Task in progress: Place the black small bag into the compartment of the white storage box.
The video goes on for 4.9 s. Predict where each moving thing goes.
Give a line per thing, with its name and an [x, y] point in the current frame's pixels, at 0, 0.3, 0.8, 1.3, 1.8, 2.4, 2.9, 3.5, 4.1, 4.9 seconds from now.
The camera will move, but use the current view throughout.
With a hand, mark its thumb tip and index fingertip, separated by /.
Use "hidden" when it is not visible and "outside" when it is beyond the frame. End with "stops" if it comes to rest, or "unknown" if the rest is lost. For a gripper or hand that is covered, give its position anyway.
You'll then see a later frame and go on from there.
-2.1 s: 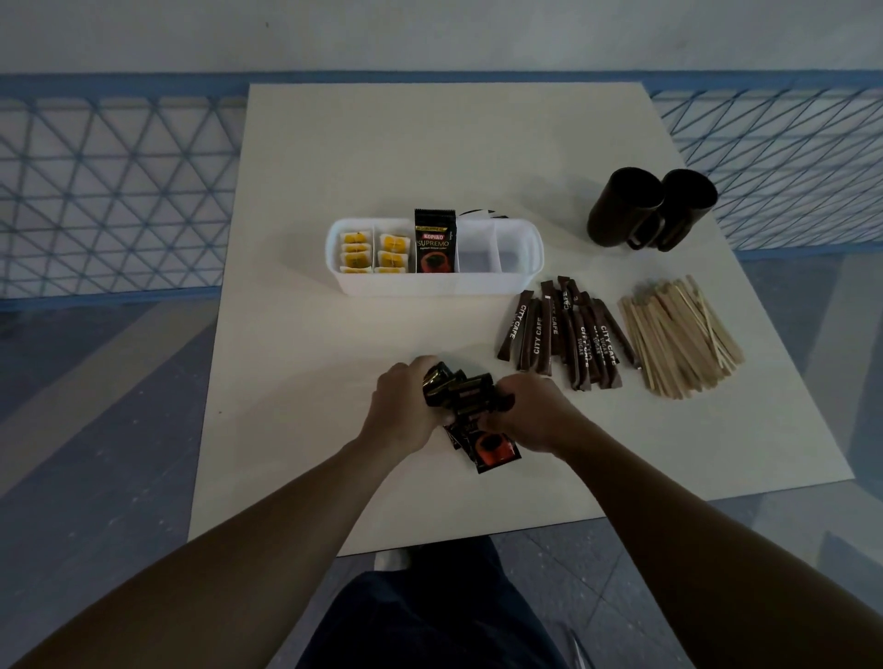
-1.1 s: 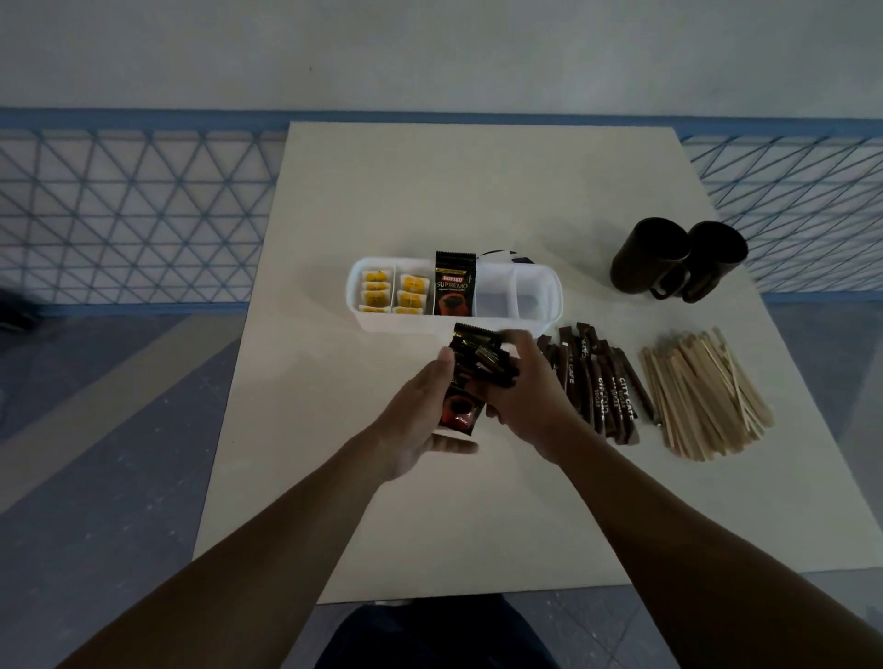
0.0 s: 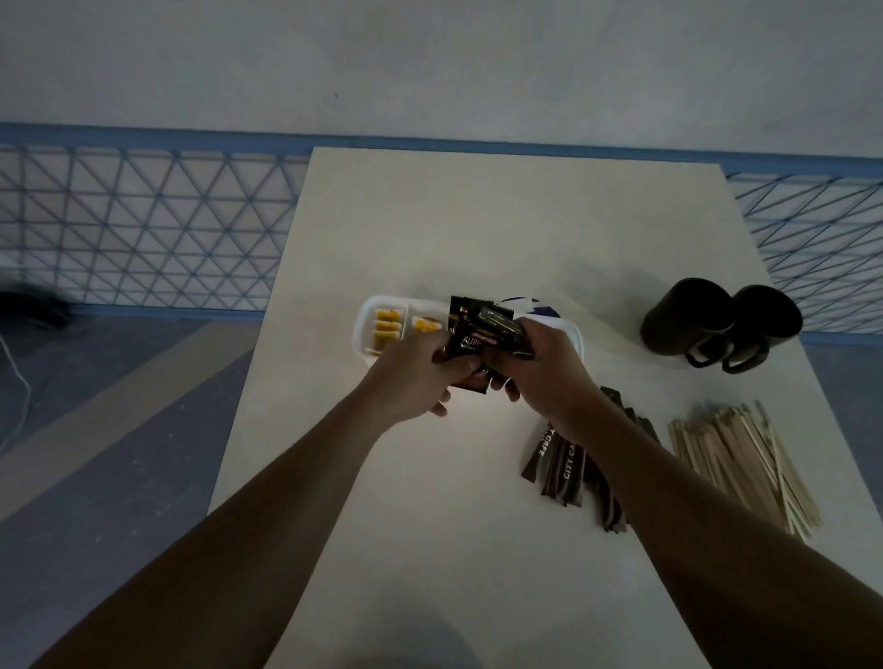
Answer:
bunch of small black coffee sachets: [483, 341] [477, 315] [474, 325] [472, 331] [471, 333] [471, 331] [468, 334] stops
left hand: [474, 356]/[473, 352] [461, 338]/[461, 331] [445, 364]/[444, 342] [442, 355]/[443, 353] [443, 354]/[446, 357] [435, 352]/[437, 338] [433, 331]/[448, 337] [428, 334]/[441, 339] [438, 336]/[449, 340] [461, 303]/[465, 300]
right hand: [490, 352]/[490, 349] [479, 332]/[483, 317] [481, 343]/[478, 324] [488, 350]/[483, 330] [476, 345]/[480, 340] [477, 355]/[482, 326] [479, 341]/[484, 291] [483, 333]/[478, 302] [492, 338]/[471, 311] [480, 336]/[473, 327]

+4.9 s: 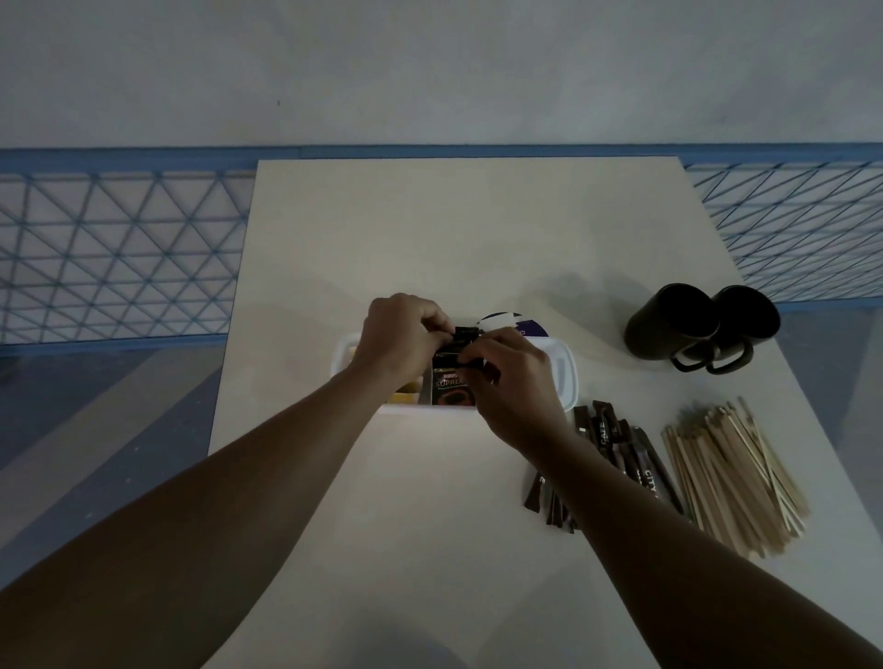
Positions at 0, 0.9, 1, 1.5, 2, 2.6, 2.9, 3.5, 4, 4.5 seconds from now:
left hand: [446, 334]/[451, 330] [450, 330]/[448, 317] [449, 335]/[449, 327] [451, 343]/[448, 325] [438, 357]/[454, 348] [451, 338]/[449, 328] [455, 344]/[450, 303] [453, 346]/[450, 339] [453, 357]/[452, 349] [450, 360]/[455, 354]
right hand: [471, 368]/[463, 359] [463, 375]/[469, 350] [464, 376]/[471, 358] [465, 377]/[468, 355] [471, 382]/[471, 369] [468, 370]/[482, 345] [464, 365]/[475, 331] [467, 379]/[475, 360] [471, 388]/[479, 369] [483, 383]/[481, 379]

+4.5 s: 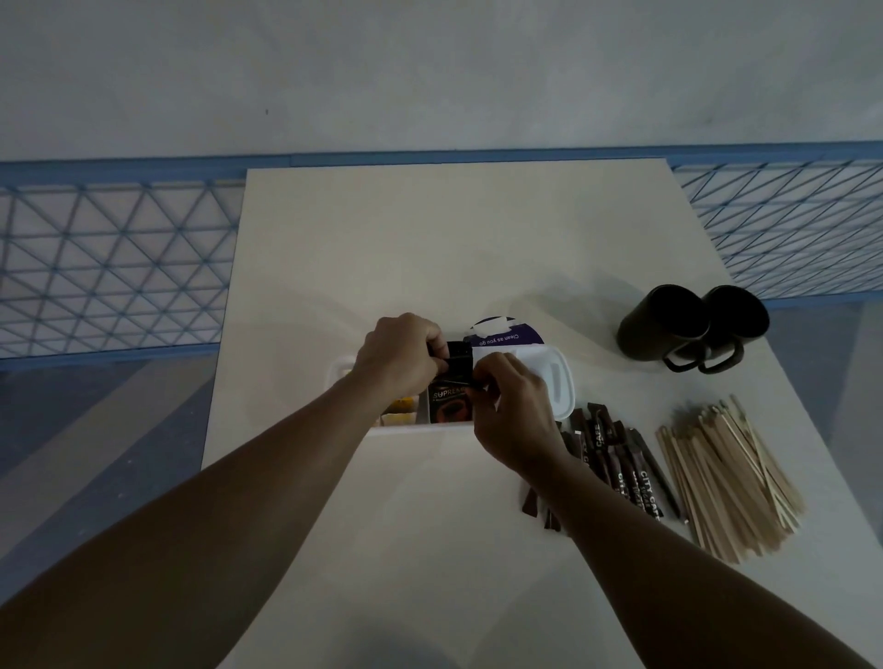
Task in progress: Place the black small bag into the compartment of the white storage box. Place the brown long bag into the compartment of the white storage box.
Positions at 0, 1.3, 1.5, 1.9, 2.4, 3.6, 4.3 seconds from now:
bunch of long brown stick packets: [531, 503] [531, 503] [531, 503] [531, 503] [573, 473] [555, 463] [544, 362]
bunch of long brown stick packets: hidden [657, 492] [657, 492] [655, 485] [652, 478] [654, 469] [626, 351]
left hand: [444, 366]/[448, 361] [445, 343]/[447, 345] [476, 377]/[477, 384] [534, 475]/[525, 479] [607, 480]/[549, 439] [557, 461]/[544, 464] [551, 342]/[566, 342]
right hand: [477, 389]/[475, 385] [506, 416]/[510, 379] [545, 440]/[543, 406] [600, 473]/[595, 476] [608, 477]/[645, 458] [634, 448]/[635, 460] [604, 330]/[595, 331]

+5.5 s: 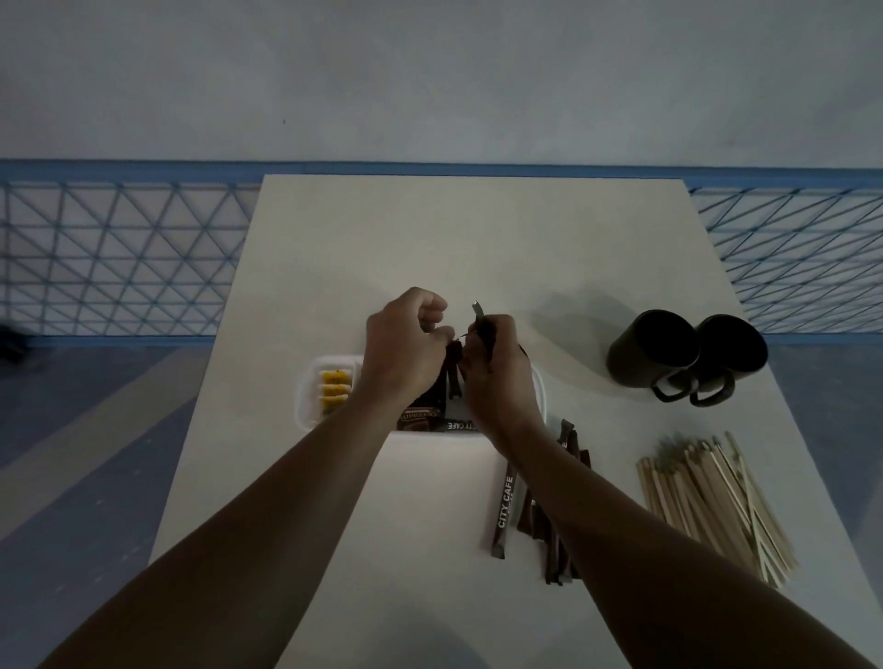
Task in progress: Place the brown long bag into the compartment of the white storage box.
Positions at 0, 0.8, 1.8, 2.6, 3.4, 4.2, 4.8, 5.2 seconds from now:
bunch of long brown stick packets: [453, 372] [454, 384] [460, 381] [463, 374] [462, 377] [465, 389] stops
bunch of long brown stick packets: [483, 345] [472, 375] [473, 378] [483, 374] [480, 377] stops
bunch of long brown stick packets: [505, 508] [505, 508] [505, 508] [505, 508] [505, 508] [505, 508] [537, 479] [529, 478]
bunch of long brown stick packets: [559, 541] [559, 541] [559, 541] [559, 541] [559, 541] [559, 541] [591, 520] [592, 492]
left hand: [449, 326]/[444, 306] [444, 418]/[427, 401] [444, 375]/[429, 348] [466, 368]/[458, 339] [466, 345]/[456, 334] [551, 474]/[536, 486] [550, 497]/[519, 463] [518, 490]/[509, 475]
right hand: [478, 339]/[473, 335] [465, 374]/[472, 354] [458, 397]/[470, 350] [475, 380]/[478, 368] [488, 371]/[491, 343] [577, 443]/[582, 441] [572, 508]/[592, 512] [580, 504]/[588, 494]

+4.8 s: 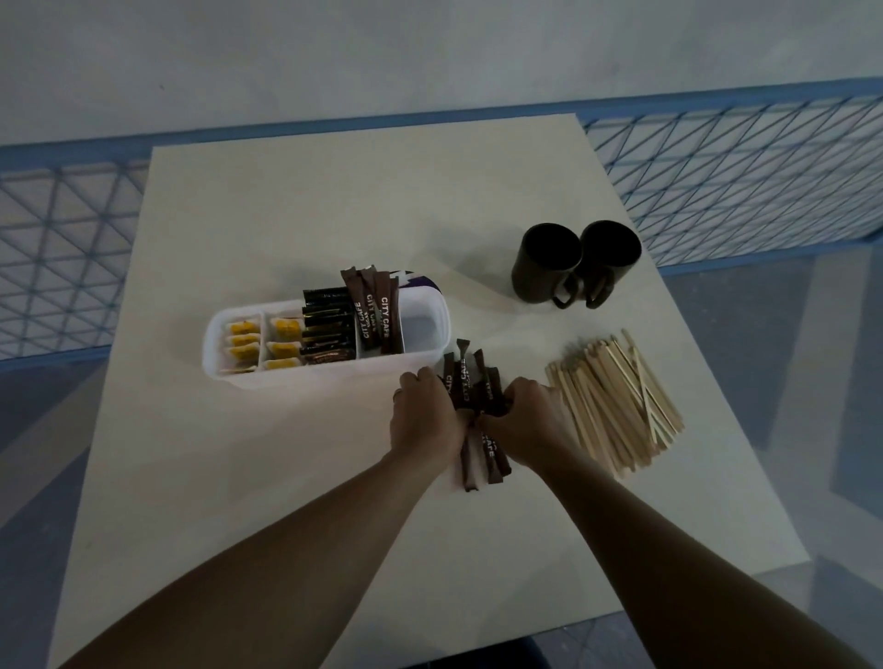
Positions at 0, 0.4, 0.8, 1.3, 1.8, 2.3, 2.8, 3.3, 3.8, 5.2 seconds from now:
bunch of long brown stick packets: [453, 393] [446, 394] [438, 388] [431, 368] [344, 256] [354, 292] [345, 310] [352, 305] [352, 301] [357, 306]
bunch of long brown stick packets: [493, 411] [494, 389] [497, 385] [506, 323] [407, 239] [369, 253] [344, 275] [359, 289] [360, 287] [376, 304]
left hand: [465, 407]/[436, 382] [436, 406]/[428, 395] [431, 404]/[425, 395] [439, 380]/[442, 394] [359, 264]/[367, 258] [355, 295]/[361, 291] [342, 302]/[344, 284] [344, 305]/[347, 291] [342, 291]/[343, 278] [451, 422]/[428, 392]
right hand: [486, 412]/[503, 411] [493, 408]/[501, 399] [497, 395]/[505, 393] [505, 327]/[501, 330] [419, 249]/[406, 244] [382, 275]/[376, 272] [369, 299]/[360, 299] [369, 307]/[368, 309] [381, 306]/[380, 281] [486, 389]/[500, 379]

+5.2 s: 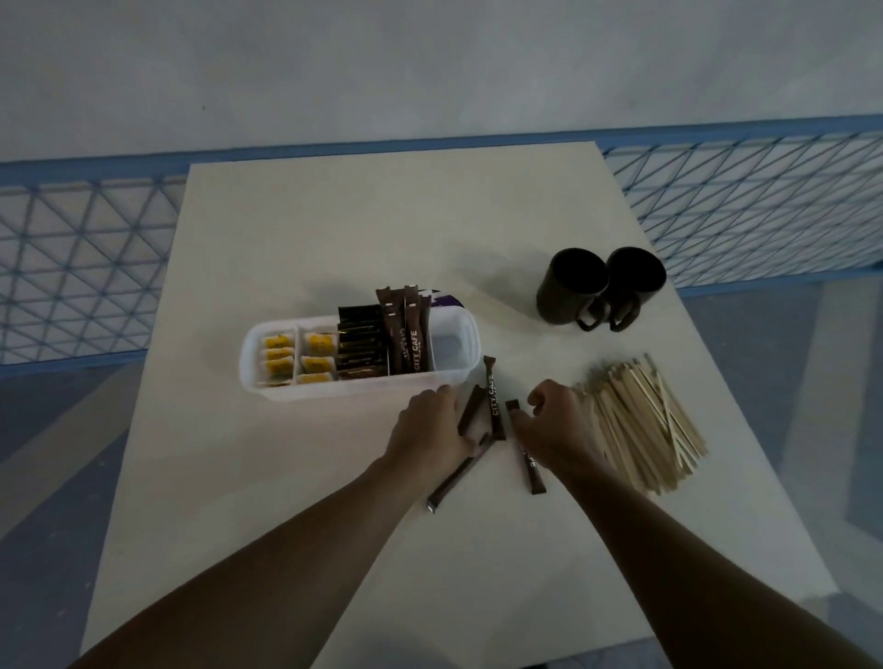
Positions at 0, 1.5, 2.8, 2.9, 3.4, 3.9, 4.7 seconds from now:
pair of long brown stick packets: [462, 444] [449, 435] [450, 411] [448, 376] [391, 320] [395, 322] [394, 328]
pair of long brown stick packets: [516, 428] [501, 386] [522, 315] [509, 295] [428, 302] [418, 315] [410, 327]
left hand: [479, 440]/[456, 410] [443, 436]/[439, 424] [465, 405]/[454, 401] [460, 372]/[452, 366] [400, 304]/[400, 311] [395, 308]/[389, 294] [386, 321]/[380, 297]
right hand: [512, 408]/[525, 399] [496, 393]/[505, 393] [529, 321]/[528, 316] [514, 303]/[510, 297] [429, 309]/[421, 307] [423, 325]/[414, 314] [433, 320]/[415, 290]

